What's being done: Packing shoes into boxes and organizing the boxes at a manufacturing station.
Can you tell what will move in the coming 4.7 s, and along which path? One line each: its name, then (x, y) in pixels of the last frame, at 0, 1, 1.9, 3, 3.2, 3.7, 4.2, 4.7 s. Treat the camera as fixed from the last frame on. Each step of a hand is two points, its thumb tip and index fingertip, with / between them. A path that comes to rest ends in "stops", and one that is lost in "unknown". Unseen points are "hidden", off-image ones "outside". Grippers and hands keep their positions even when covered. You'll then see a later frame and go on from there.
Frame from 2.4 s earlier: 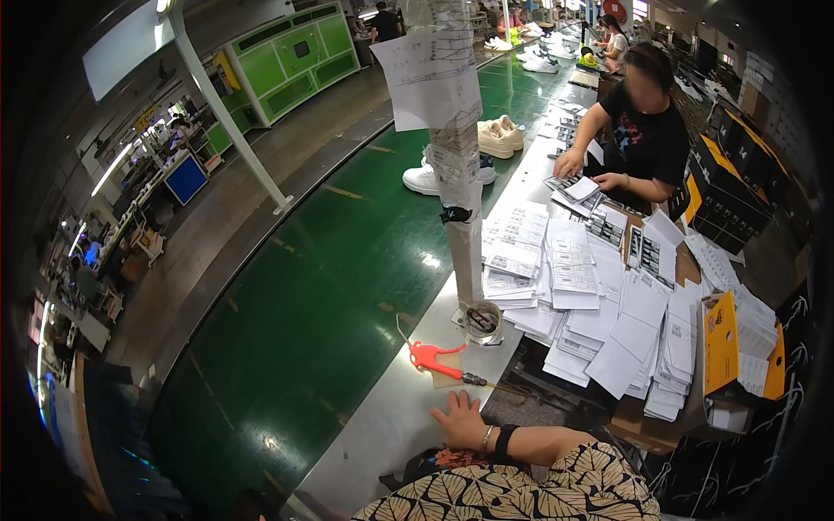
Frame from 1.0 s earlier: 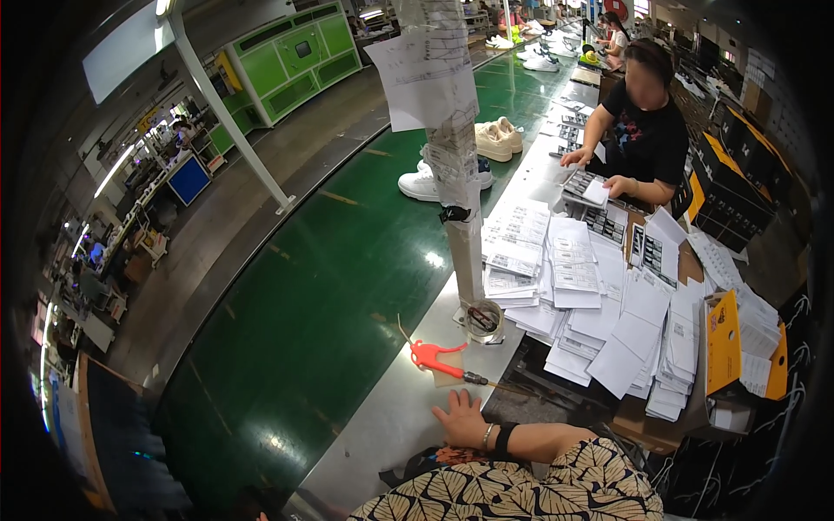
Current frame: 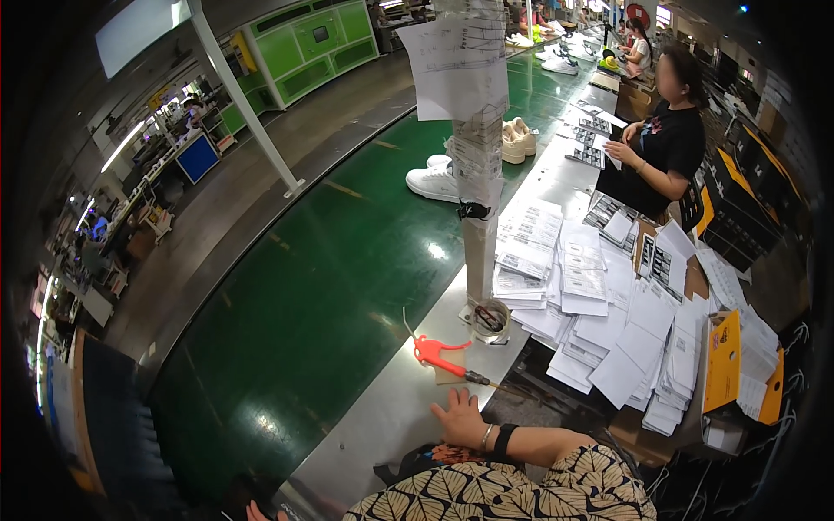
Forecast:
black Karl Kani shoebox: (248, 496) outside (271, 512) (270, 422) (297, 380) (294, 346) (279, 348) (272, 358)
left hand: (282, 511)/(253, 502) outside outside/(352, 509) (257, 405)/(219, 384) (299, 342)/(273, 309) (294, 301)/(280, 290) (276, 302)/(268, 292) (262, 300)/(238, 283)
right hand: (446, 429)/(435, 407) (447, 423)/(436, 405) (450, 414)/(439, 400) (429, 396)/(422, 375) (385, 319)/(376, 292) (270, 278)/(270, 266) (259, 287)/(260, 275) (254, 313)/(250, 302)

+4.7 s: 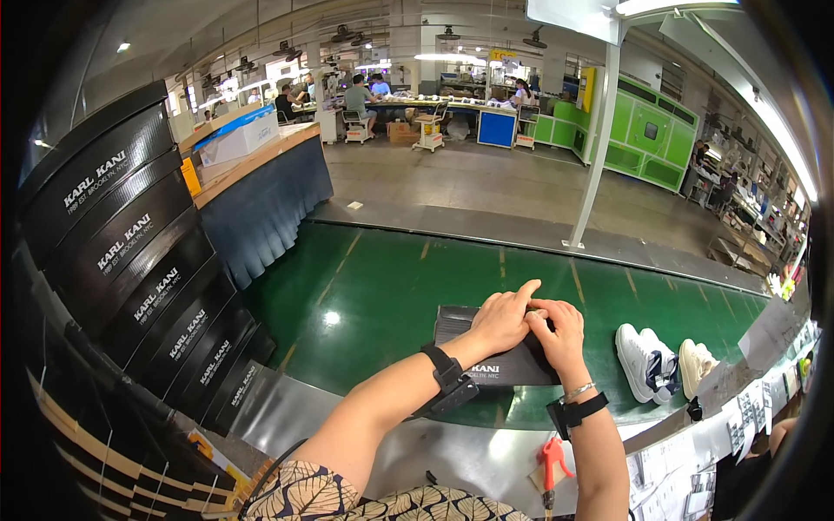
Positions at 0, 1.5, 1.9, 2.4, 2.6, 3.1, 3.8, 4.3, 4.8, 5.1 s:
black Karl Kani shoebox: (495, 349) (476, 345) (469, 345) (460, 341) (458, 341) (449, 341) (439, 340) (431, 341) (421, 341) (414, 341)
left hand: (539, 313)/(534, 282) (516, 313)/(515, 288) (508, 312)/(507, 289) (501, 311)/(500, 287) (498, 310)/(497, 287) (490, 313)/(487, 289) (482, 313)/(476, 297) (474, 314)/(469, 300) (467, 313)/(461, 300) (461, 313)/(456, 301)
right hand: (532, 316)/(533, 305) (519, 314)/(518, 302) (514, 315)/(516, 305) (507, 315)/(510, 306) (503, 315)/(506, 302) (496, 315)/(500, 308) (486, 316)/(493, 312) (479, 317)/(486, 316) (470, 317)/(477, 317) (464, 317)/(471, 318)

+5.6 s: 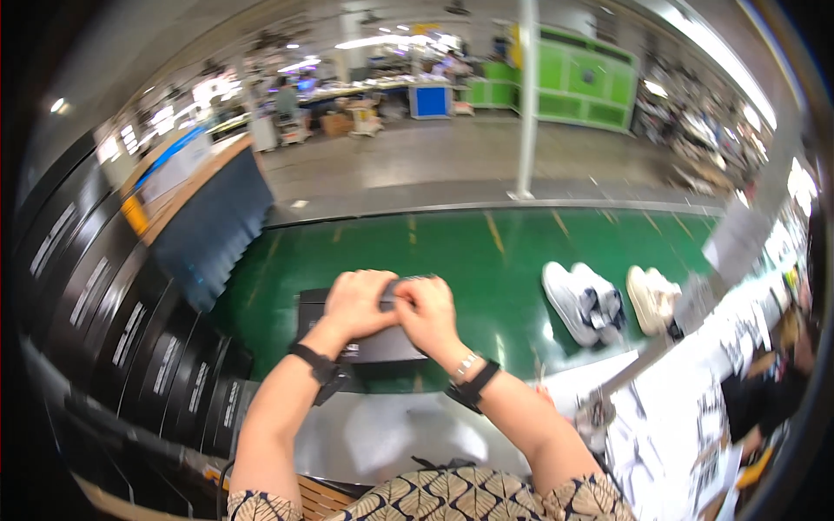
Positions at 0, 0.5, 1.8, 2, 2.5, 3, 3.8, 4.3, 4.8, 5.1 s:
black Karl Kani shoebox: (362, 326) (372, 320) (456, 288) (448, 297) (446, 312) (437, 312) (420, 304) (414, 281) (436, 305) (429, 307)
red air blow gun: (543, 395) (543, 395) (543, 395) (543, 395) (543, 395) (543, 395) (543, 395) (539, 405) (546, 343) (550, 354)
black and white barcode label: hidden hidden (599, 301) (557, 272) (495, 327) (487, 330) (451, 325) (449, 297) hidden hidden
left hand: (400, 309)/(392, 279) (396, 293)/(381, 269) (490, 279)/(487, 264) (491, 293)/(484, 273) (479, 328)/(465, 325) (467, 332)/(454, 329) (451, 291)/(448, 264) (431, 264)/(423, 240) (431, 375)/(428, 343) (415, 374)/(410, 346)
right hand: (402, 298)/(402, 296) (483, 330)/(484, 314) (596, 311)/(595, 308) (574, 278)/(573, 272) (513, 320)/(512, 297) (504, 324)/(506, 301) (458, 350)/(462, 307) (536, 428)/(551, 403) (542, 357)/(552, 340) (551, 362)/(562, 348)

